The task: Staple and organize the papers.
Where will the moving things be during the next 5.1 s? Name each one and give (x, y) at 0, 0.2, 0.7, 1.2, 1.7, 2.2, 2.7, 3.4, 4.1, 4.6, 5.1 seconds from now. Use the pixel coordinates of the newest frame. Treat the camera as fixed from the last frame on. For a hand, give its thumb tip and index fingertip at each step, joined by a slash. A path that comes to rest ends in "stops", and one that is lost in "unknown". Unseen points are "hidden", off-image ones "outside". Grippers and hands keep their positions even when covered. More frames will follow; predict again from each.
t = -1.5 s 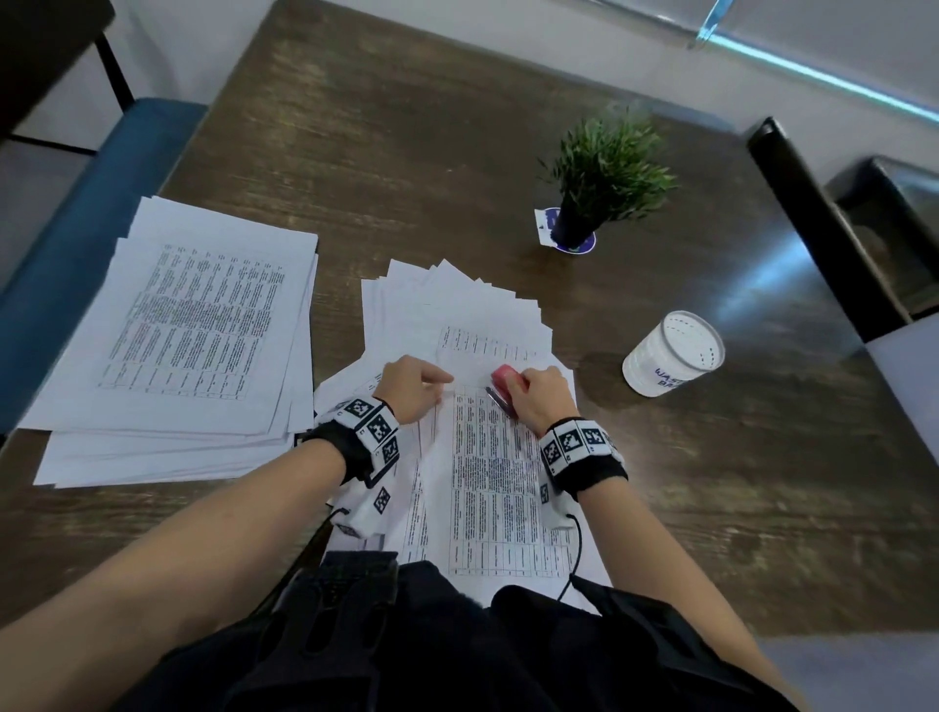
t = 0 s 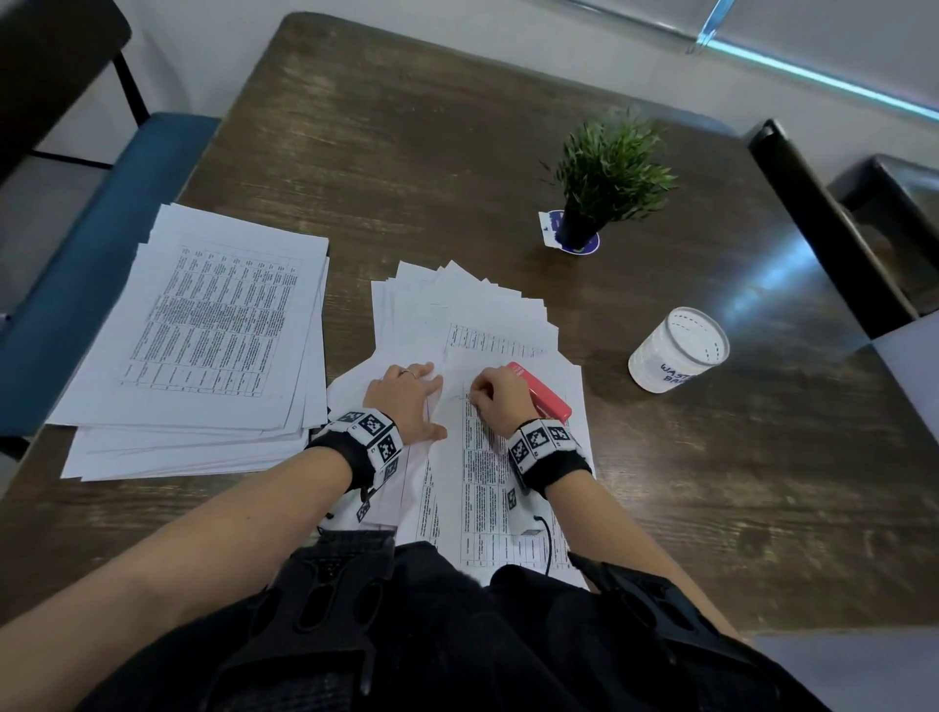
red stapler: (540, 392) (540, 392) (540, 392) (540, 392) (540, 392) (540, 392) (537, 397) (593, 381) (635, 438) stops
set of printed sheets: (502, 477) (502, 477) (502, 477) (502, 477) (502, 477) (502, 477) (502, 477) (508, 466) (471, 392) (548, 204) (504, 256)
left hand: (448, 430)/(442, 373) (449, 429)/(441, 373) (447, 430)/(440, 381) (447, 431)/(441, 374) (469, 434)/(456, 365) (471, 434)/(456, 364) (469, 434)/(447, 353) (457, 407)/(461, 400) (446, 351)/(437, 360) (506, 202)/(491, 173) (486, 181)/(475, 179)
right hand: (475, 393)/(475, 393) (477, 400)/(476, 398) (459, 397)/(454, 396) (484, 396)/(479, 386) (667, 324)/(673, 322) (695, 340)/(682, 325) (530, 372)/(546, 367) (583, 384)/(602, 367) (529, 328)/(564, 297) (557, 253)/(576, 236) (555, 253)/(573, 237)

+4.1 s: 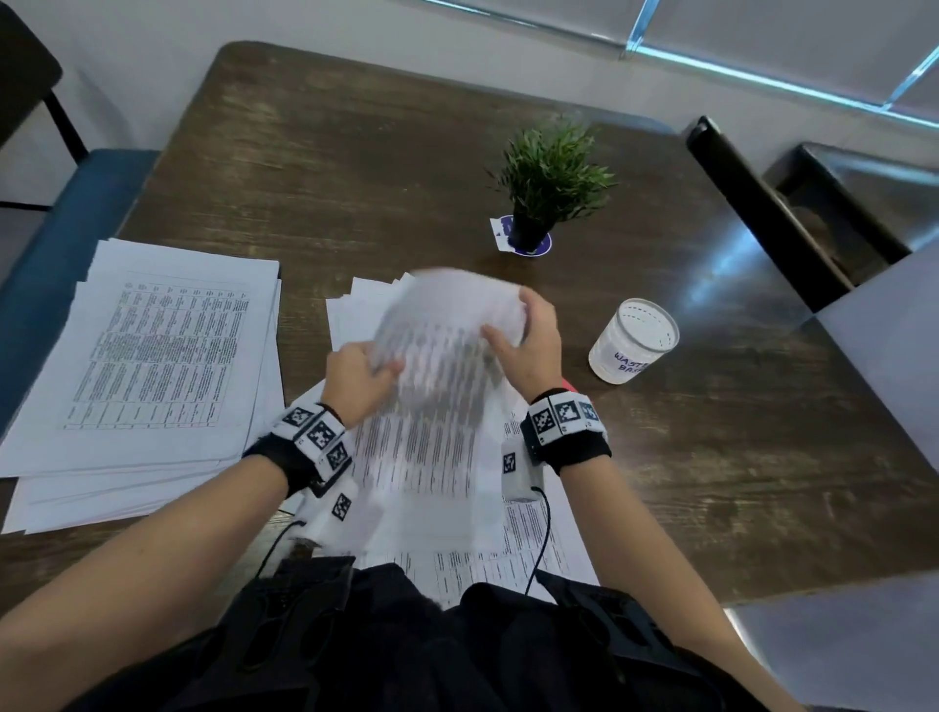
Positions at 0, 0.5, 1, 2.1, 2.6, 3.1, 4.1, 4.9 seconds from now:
set of printed sheets: (433, 399) (479, 209) (438, 266) (518, 303) (526, 343) (582, 290) (457, 271) (459, 286)
left hand: (402, 360)/(394, 371) (433, 208)/(415, 181) (409, 189)/(397, 187) (433, 440)/(399, 394) (425, 444)/(396, 385) (397, 354)/(382, 355) (364, 183)/(356, 189) (413, 266)/(363, 272)
right hand: (482, 330)/(514, 297) (495, 254)/(512, 236) (491, 253)/(507, 237) (551, 299)/(555, 303) (568, 323)/(574, 326) (593, 298)/(602, 298) (556, 229)/(545, 220) (493, 277)/(503, 247)

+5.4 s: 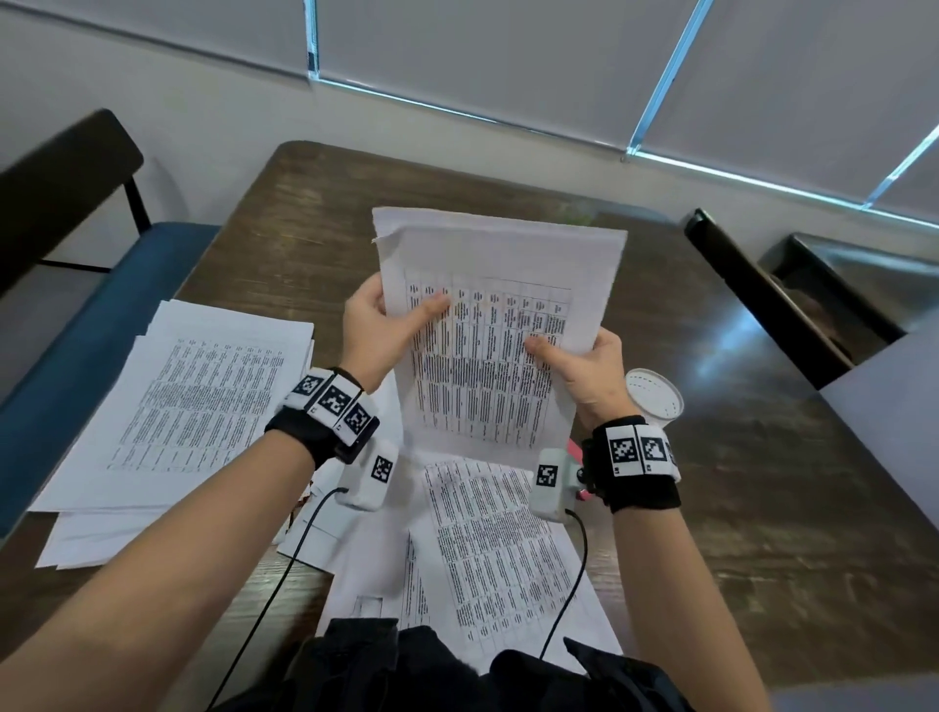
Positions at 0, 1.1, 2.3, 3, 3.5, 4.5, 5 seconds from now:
red stapler: (577, 458) (577, 458) hidden hidden hidden (555, 440) (548, 335)
set of printed sheets: (487, 341) (492, 330) (432, 454) (440, 465) (439, 471) (429, 502) (438, 503)
left hand: (444, 302)/(422, 282) (477, 281)/(459, 262) (414, 310)/(434, 318) (425, 332)/(431, 332) (446, 345)/(454, 350) (437, 384)/(437, 409) (471, 385)/(471, 403)
right hand: (528, 345)/(538, 327) (533, 323)/(554, 306) (523, 352)/(547, 325) (493, 333)/(485, 341) (453, 321)/(453, 329) (549, 443)/(571, 445) (539, 309)/(538, 317)

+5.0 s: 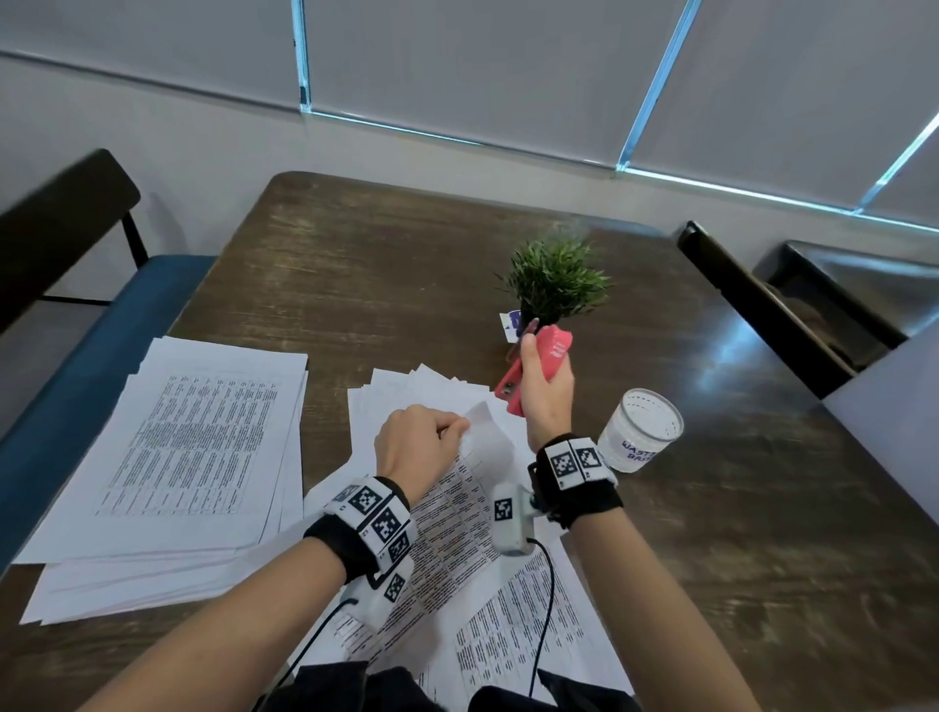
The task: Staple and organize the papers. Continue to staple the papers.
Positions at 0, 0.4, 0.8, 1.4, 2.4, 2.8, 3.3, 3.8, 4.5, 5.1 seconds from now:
red stapler: (537, 367) (504, 375) (511, 377) (500, 446) (504, 452) (504, 452) (504, 452) (494, 450) (480, 499) (504, 537)
set of printed sheets: (433, 540) (432, 543) (432, 545) (381, 513) (317, 432) (207, 450) (185, 453) stops
fanned set of printed sheets: (521, 624) (521, 624) (521, 624) (521, 624) (521, 624) (521, 624) (521, 624) (521, 624) (466, 631) outside
left hand: (464, 416)/(465, 434) (466, 409)/(465, 427) (479, 416)/(478, 428) (347, 399)/(358, 388) (227, 450)/(237, 455) (94, 492)/(102, 499) (241, 475)/(255, 452) (440, 505)/(408, 448) (425, 554)/(417, 485) (433, 564)/(424, 546)
right hand: (529, 337)/(528, 344) (499, 337)/(491, 350) (510, 333)/(495, 363) (495, 427)/(504, 450) (426, 440)/(426, 432) (424, 466)/(421, 457) (431, 450)/(431, 437) (497, 460)/(510, 452) (471, 500)/(494, 501) (495, 541)/(516, 531)

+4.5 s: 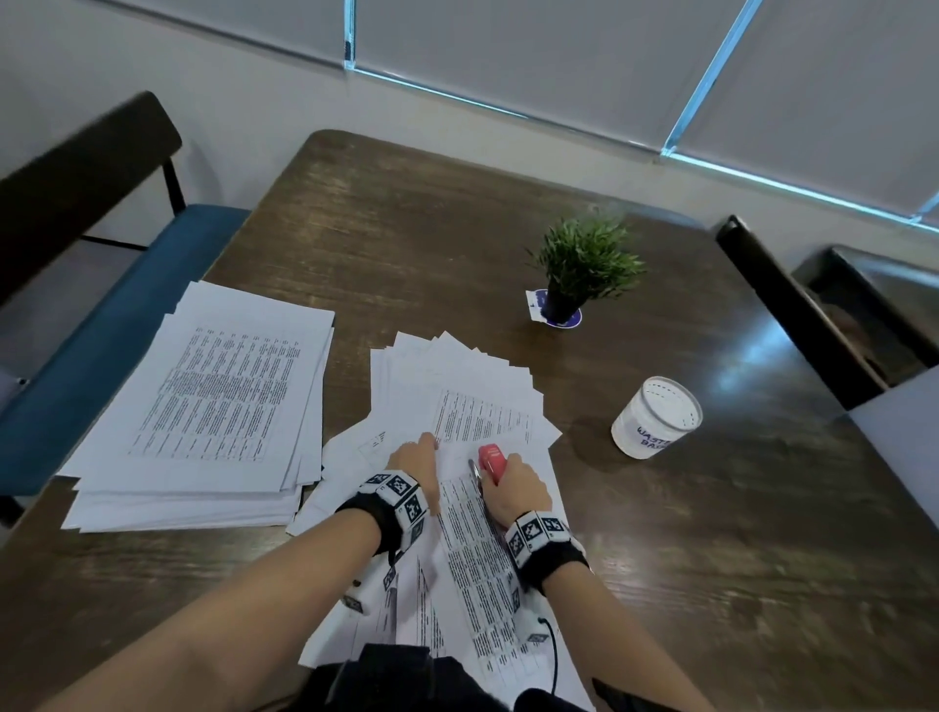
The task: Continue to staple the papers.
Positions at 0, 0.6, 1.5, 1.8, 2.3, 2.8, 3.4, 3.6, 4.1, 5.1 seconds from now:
red stapler: (491, 467) (511, 504) (498, 486) (501, 494) (508, 517) (499, 543) (491, 510) (496, 529) (480, 505) (512, 534)
fanned set of printed sheets: (484, 565) (522, 615) (522, 618) (519, 627) (525, 625) (543, 674) (539, 647) (537, 648) (528, 642) (543, 653)
left hand: (434, 513)/(431, 448) (441, 522)/(433, 506) (471, 513)/(457, 481) (463, 511)/(454, 480) (466, 509)/(458, 480) (477, 579)/(444, 559) (476, 550)/(460, 524) (457, 562)/(447, 562) (465, 557)/(449, 543) (501, 536)/(473, 538)
right hand: (483, 467)/(505, 471) (503, 508)/(523, 501) (500, 488)/(506, 471) (501, 496)/(513, 480) (495, 500)/(511, 486) (490, 539)/(499, 525) (488, 514)/(498, 490) (482, 516)/(495, 516) (479, 507)/(487, 495) (509, 501)/(513, 501)

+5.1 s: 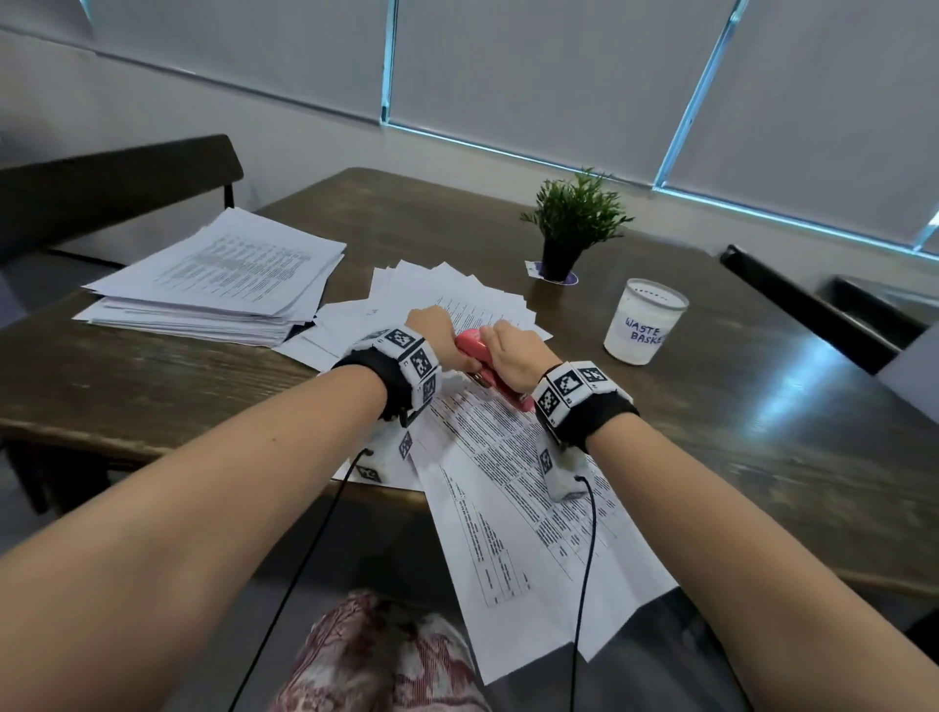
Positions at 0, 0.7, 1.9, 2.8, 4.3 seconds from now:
red stapler: (490, 366) (503, 390) (521, 391) (521, 391) (537, 424)
fanned set of printed sheets: (525, 506) (530, 494) (530, 494) (530, 494) (557, 559)
left hand: (479, 365)/(451, 365) (372, 371)/(374, 367) (478, 389)/(465, 368) (468, 372)/(465, 351) (498, 456)/(475, 433)
right hand: (486, 327)/(494, 348) (484, 357)/(512, 376) (596, 293)/(593, 300) (649, 280)/(644, 287) (520, 406)/(536, 391)

